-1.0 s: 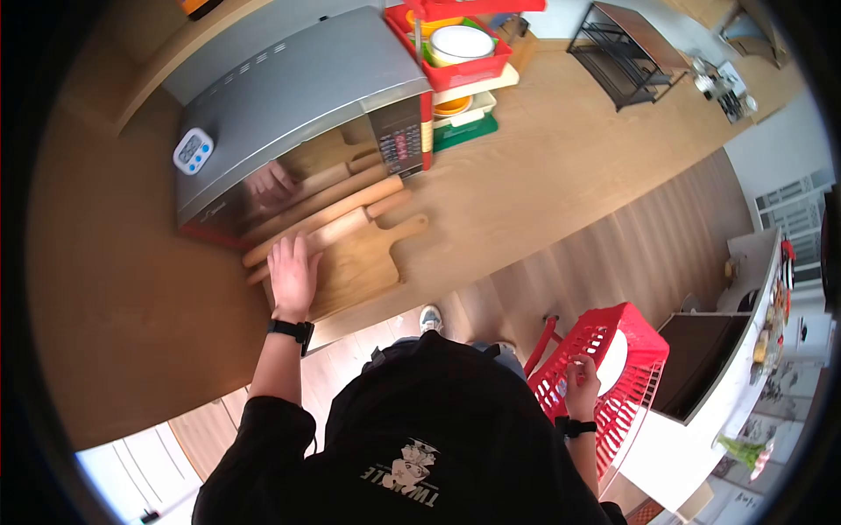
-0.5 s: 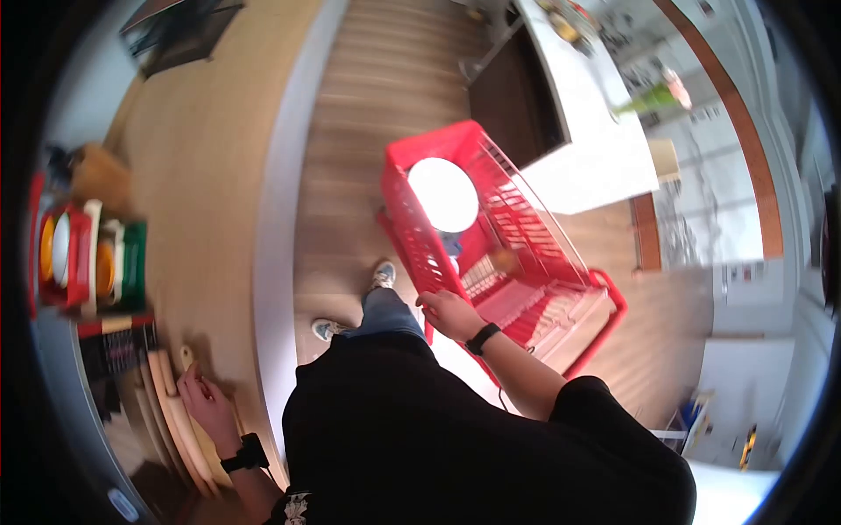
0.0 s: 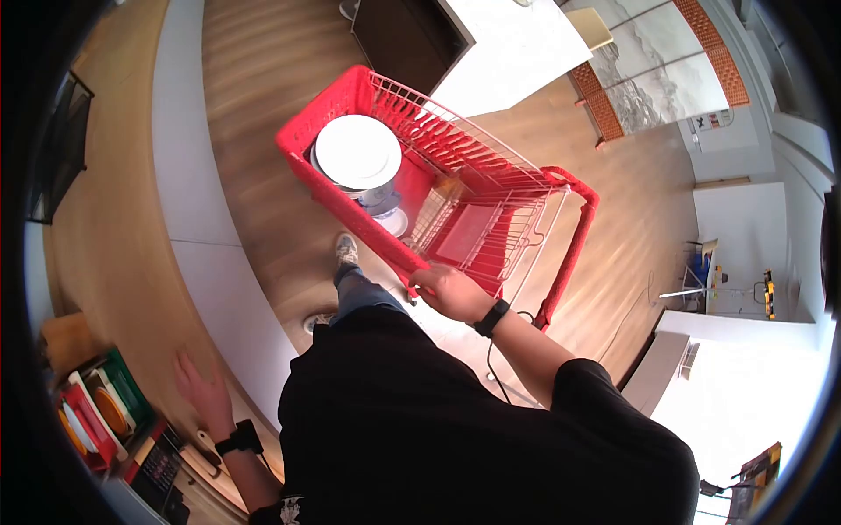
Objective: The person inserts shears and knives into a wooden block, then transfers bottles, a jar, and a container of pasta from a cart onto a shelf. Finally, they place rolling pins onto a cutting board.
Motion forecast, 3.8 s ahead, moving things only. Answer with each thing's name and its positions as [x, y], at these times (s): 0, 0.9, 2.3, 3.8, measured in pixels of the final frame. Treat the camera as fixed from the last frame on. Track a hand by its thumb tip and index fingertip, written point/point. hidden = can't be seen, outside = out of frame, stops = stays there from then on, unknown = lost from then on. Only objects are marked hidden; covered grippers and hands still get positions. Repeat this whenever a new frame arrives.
clear container of pasta: [449, 188] [448, 187] [247, 41] hidden
left hand: [207, 366]/[184, 350] [226, 366]/[180, 327] [216, 101]/[175, 45] unknown
right hand: [421, 290]/[416, 284] [453, 198]/[460, 196] [265, 7]/[245, 10] [351, 143]/[349, 137]

